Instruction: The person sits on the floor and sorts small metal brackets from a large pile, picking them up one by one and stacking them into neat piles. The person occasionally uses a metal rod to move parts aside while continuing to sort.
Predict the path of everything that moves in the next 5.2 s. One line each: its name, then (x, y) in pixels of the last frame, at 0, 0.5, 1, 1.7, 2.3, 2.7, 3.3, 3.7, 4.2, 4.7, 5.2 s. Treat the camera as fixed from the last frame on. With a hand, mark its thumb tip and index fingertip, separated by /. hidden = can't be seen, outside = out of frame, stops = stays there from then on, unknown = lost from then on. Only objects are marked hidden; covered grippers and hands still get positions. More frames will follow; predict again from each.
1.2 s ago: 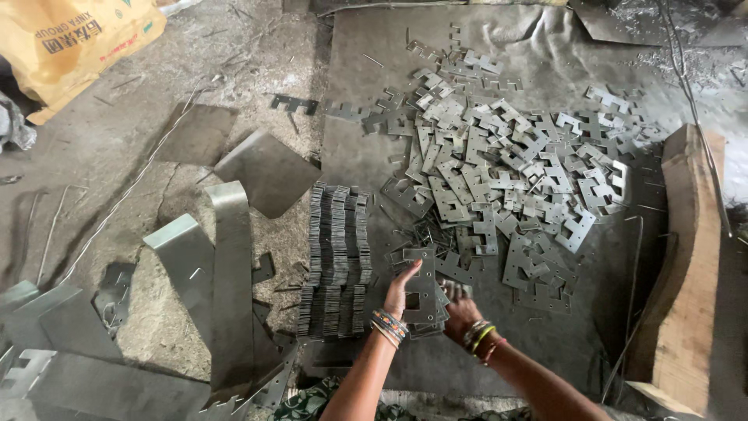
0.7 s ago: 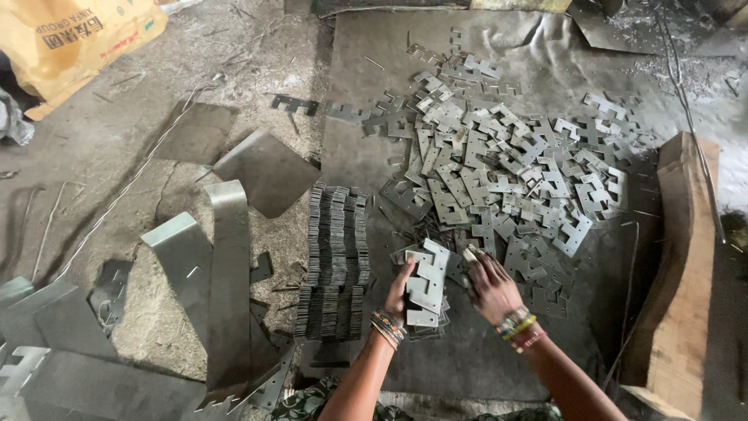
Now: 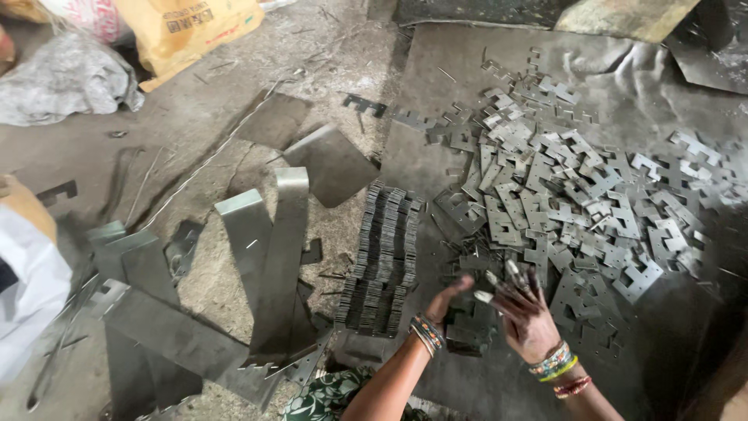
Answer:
stack of notched metal brackets: (469, 320) (472, 331) (475, 341) (464, 314) (372, 323) (377, 314) (359, 310) (365, 313) (366, 311) (368, 305) (397, 275)
left hand: (462, 277)/(480, 283) (545, 368)/(523, 347) (457, 286)/(454, 285) (351, 267)/(346, 278) (335, 266)/(335, 280) (366, 275)/(339, 286) (339, 310)/(334, 298) (344, 315)/(337, 298) (364, 319)/(341, 303) stops
right hand: (515, 311)/(502, 294) (496, 374)/(522, 331) (472, 364)/(502, 317) (464, 339)/(479, 309) (379, 339)/(376, 298) (382, 327)/(377, 291) (352, 322)/(343, 315) (372, 302)/(370, 290) (391, 288)/(399, 281) (385, 295)/(389, 279) (392, 296)/(406, 275)

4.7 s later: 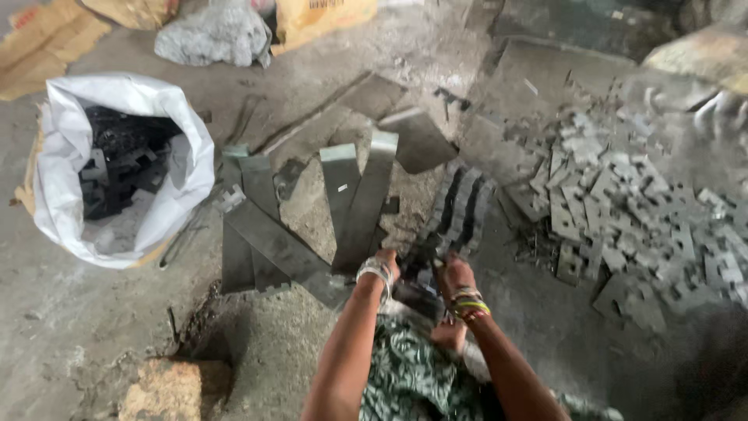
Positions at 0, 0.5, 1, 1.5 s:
stack of notched metal brackets: (421, 267) (456, 243) (441, 285) (477, 288)
left hand: (406, 275)/(395, 260) (410, 277)/(395, 259) (398, 265)/(394, 251) (417, 252)/(405, 254)
right hand: (440, 260)/(446, 247) (448, 260)/(464, 245) (445, 272)/(450, 262) (476, 274)/(480, 276)

